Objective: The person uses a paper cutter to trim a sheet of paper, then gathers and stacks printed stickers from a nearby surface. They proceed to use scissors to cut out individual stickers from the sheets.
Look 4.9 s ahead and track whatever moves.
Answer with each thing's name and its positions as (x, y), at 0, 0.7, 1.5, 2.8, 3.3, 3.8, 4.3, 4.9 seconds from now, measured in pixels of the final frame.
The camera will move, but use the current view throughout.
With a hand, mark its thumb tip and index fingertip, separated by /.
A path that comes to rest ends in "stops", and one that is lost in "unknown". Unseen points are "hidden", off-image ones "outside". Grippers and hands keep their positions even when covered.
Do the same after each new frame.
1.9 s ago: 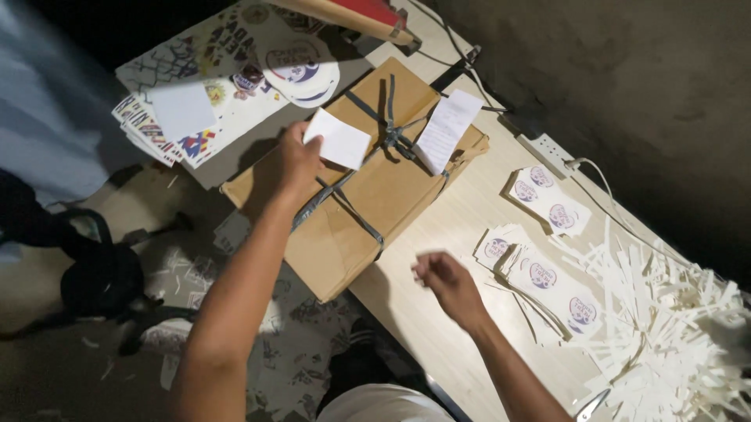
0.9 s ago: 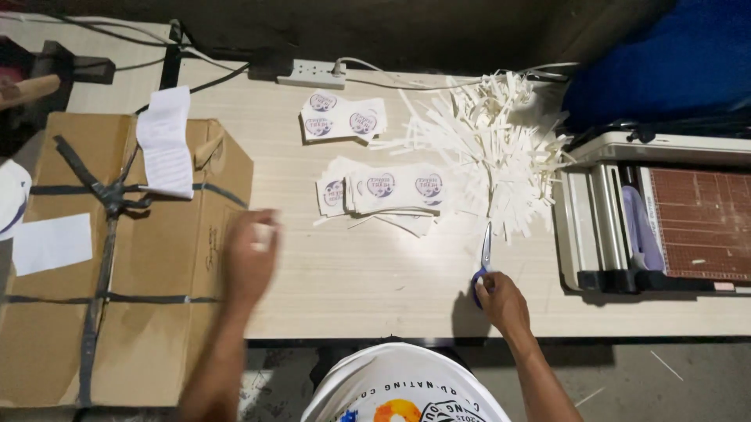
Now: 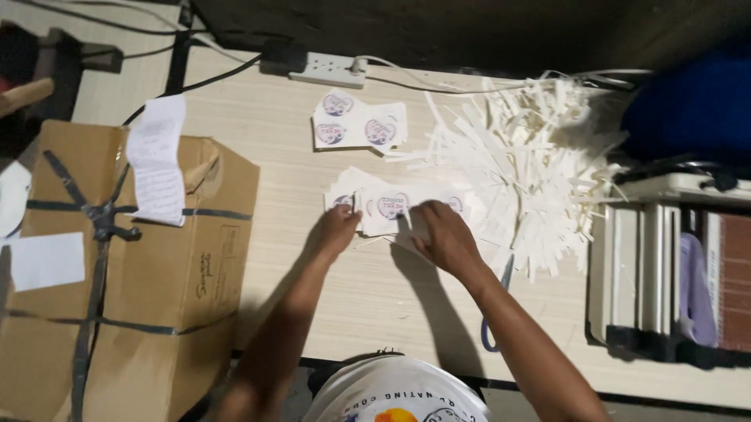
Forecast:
thick stack of sticker sheets: (411, 209) (405, 210) (407, 209) (470, 273) (354, 226) (330, 228) (316, 242) (318, 241)
left hand: (360, 214)/(352, 210) (364, 205)/(366, 213) (388, 215)/(375, 198) (425, 255)/(425, 244) (345, 232)/(349, 213) (320, 236)/(323, 218) (304, 249)/(310, 233) (306, 249)/(310, 230)
right hand: (415, 237)/(419, 208) (384, 245)/(391, 209) (407, 236)/(412, 192) (479, 257)/(475, 252) (451, 236)/(456, 223) (442, 239)/(433, 235) (403, 251)/(393, 232) (426, 246)/(419, 241)

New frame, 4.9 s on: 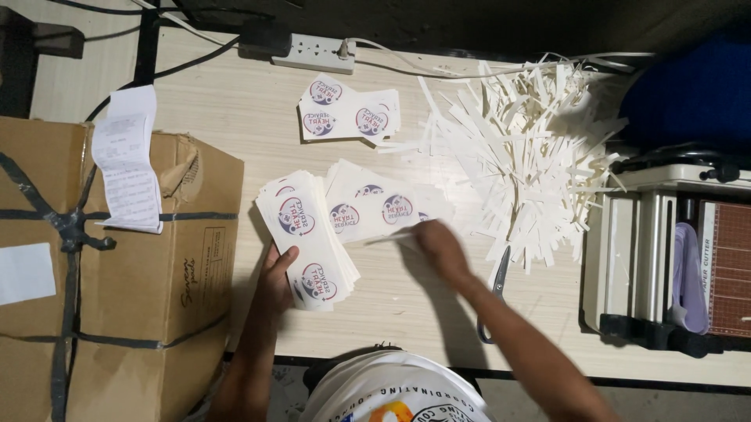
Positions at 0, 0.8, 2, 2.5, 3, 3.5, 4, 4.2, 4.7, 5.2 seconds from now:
thick stack of sticker sheets: (307, 241) (309, 243) (308, 251) (309, 251) (321, 254) (309, 257) (309, 259) (307, 258) (309, 259) (302, 262)
fanned stack of sticker sheets: (385, 205) (385, 205) (385, 205) (385, 205) (385, 205) (375, 207) (374, 206) (373, 206) (373, 205) (386, 222)
left hand: (295, 250)/(298, 228) (298, 250)/(302, 228) (296, 258)/(300, 233) (299, 259)/(303, 236) (309, 262)/(311, 239) (297, 264)/(300, 243) (296, 265)/(299, 242) (295, 263)/(298, 242) (296, 264)/(300, 244) (291, 268)/(293, 247)
right hand: (420, 239)/(413, 234) (386, 254)/(378, 246) (392, 268)/(380, 254) (474, 217)/(462, 215) (397, 212)/(411, 176) (397, 212)/(407, 181) (395, 218)/(407, 183) (396, 217)/(408, 183) (391, 218)/(404, 189) (403, 232)/(406, 217)

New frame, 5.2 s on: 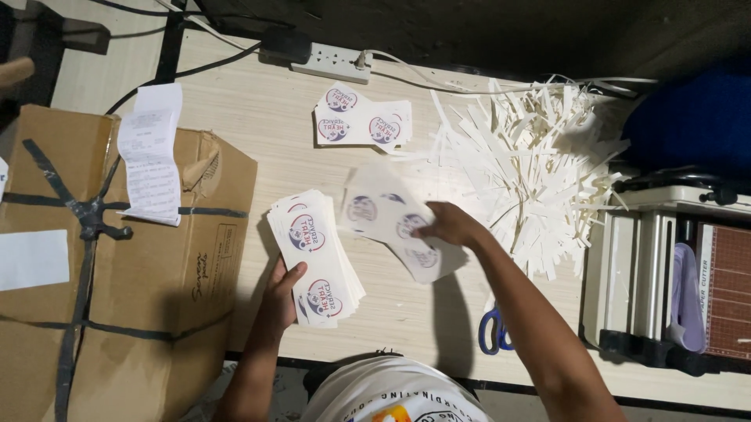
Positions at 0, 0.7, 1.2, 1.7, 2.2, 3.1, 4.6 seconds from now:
blue-handled scissors: (496, 312) (496, 312) (496, 312) (496, 312) (516, 304) (499, 233) (635, 341)
thick stack of sticker sheets: (313, 259) (410, 260) (413, 248) (433, 258) stops
fanned stack of sticker sheets: (399, 223) (407, 210) (413, 200) (420, 205) (415, 207) (423, 212) (505, 218)
single sheet with two heart logos: hidden hidden hidden hidden hidden (404, 206) (418, 259)
left hand: (303, 264)/(304, 245) (398, 234)/(392, 222) (382, 206)/(384, 205) (395, 219)/(383, 217) (403, 216)/(382, 208) (391, 213)/(383, 216) (468, 281)/(463, 272)
right hand: (413, 234)/(415, 220) (421, 249)/(424, 227) (418, 236)/(435, 220) (474, 280)/(485, 276) (483, 325)/(515, 309) (479, 241)/(485, 237) (497, 292)/(507, 279)

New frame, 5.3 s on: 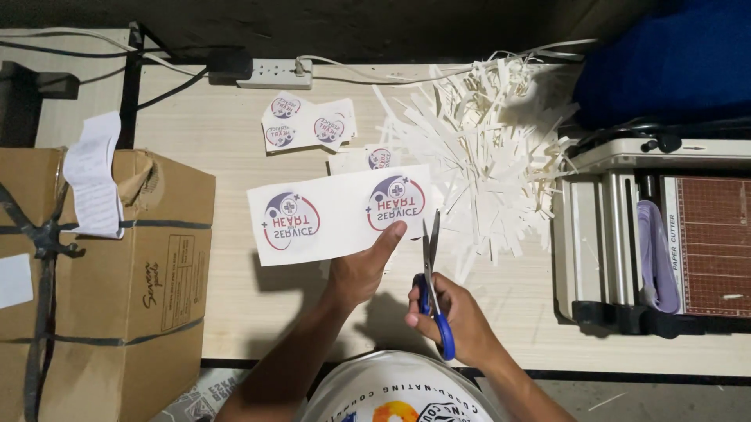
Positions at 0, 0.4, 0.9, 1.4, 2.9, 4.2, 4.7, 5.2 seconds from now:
blue-handled scissors: (429, 281) (431, 278) (434, 268) (447, 260) (434, 290) (433, 262) (435, 249) (433, 248)
single sheet with two heart logos: (341, 213) (345, 212) (353, 211) (367, 222) (387, 155) (399, 134) (405, 156) (401, 161)
left hand: (400, 226)/(399, 213) (403, 228)/(401, 215) (408, 225)/(404, 214) (426, 239)/(423, 224) (403, 212)/(401, 204) (413, 191)/(410, 183) (415, 209)/(414, 199) (413, 213)/(409, 205)
right hand: (406, 318)/(412, 300) (405, 313)/(415, 299) (412, 300)/(422, 303) (419, 291)/(428, 290) (414, 324)/(418, 306) (413, 287)/(421, 292) (412, 278)/(419, 275) (412, 276)/(421, 283)

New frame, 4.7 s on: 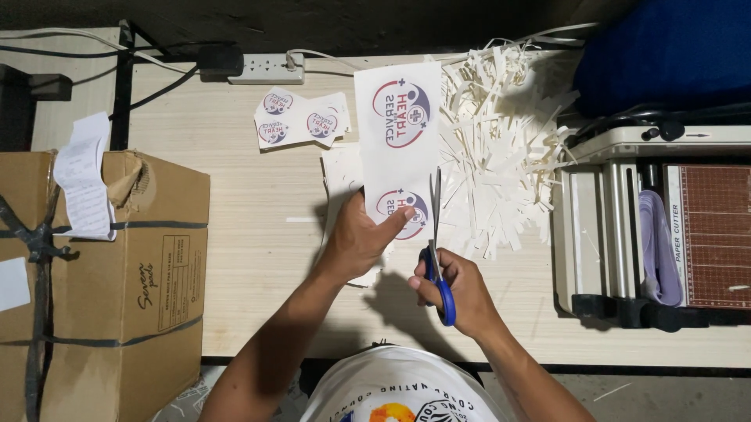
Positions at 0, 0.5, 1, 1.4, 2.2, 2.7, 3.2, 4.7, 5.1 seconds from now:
blue-handled scissors: (434, 250) (433, 248) (445, 243) (444, 241) (462, 228) (530, 193) (487, 213) (435, 259) (445, 247)
single sheet with two heart logos: (400, 156) (397, 160) (410, 187) (408, 187) (429, 210) (437, 250) (388, 228) (348, 209) (364, 219)
left hand: (412, 210)/(411, 200) (410, 214)/(407, 205) (419, 236)/(417, 229) (419, 238)/(420, 231) (427, 260)/(431, 241) (414, 285)/(416, 251) (408, 271)/(413, 249) (403, 211)/(403, 205) (414, 225)/(412, 218)
right hand: (411, 280)/(419, 276) (411, 278)/(421, 284) (416, 273)/(422, 270) (417, 274)/(426, 274) (431, 252)/(431, 250) (483, 220)/(484, 218) (447, 234)/(446, 232) (414, 287)/(422, 292) (419, 278)/(426, 280)

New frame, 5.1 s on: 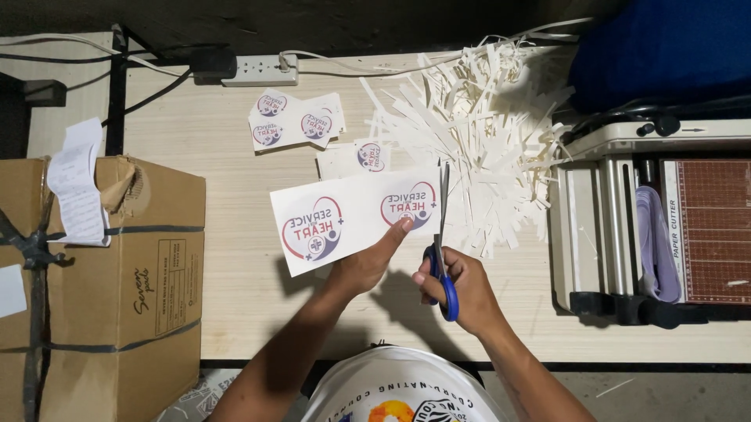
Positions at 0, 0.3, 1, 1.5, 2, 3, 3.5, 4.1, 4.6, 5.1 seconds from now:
blue-handled scissors: (440, 244) (455, 236) (450, 230) (418, 266) (420, 259) (428, 246) (438, 238) (448, 228) (450, 225) (456, 223)
single sheet with two heart logos: (358, 217) (355, 206) (383, 159) (371, 134) (376, 132) (394, 161) (406, 183) (416, 197) (419, 198) (426, 206)
left hand: (408, 222)/(407, 215) (398, 225)/(395, 214) (399, 222)/(397, 215) (390, 200)/(386, 190) (396, 200)/(393, 189) (407, 220)/(402, 215) (413, 237)/(409, 231) (421, 253)/(420, 238) (420, 255)/(422, 240) (426, 264)/(428, 241)
right hand: (414, 275)/(422, 277) (428, 265)/(433, 262) (421, 259)/(428, 248) (398, 299)/(405, 291) (403, 289)/(410, 294) (405, 278)/(416, 282) (409, 267)/(414, 268) (416, 255)/(419, 252) (418, 254)/(421, 253) (424, 248)/(427, 249)

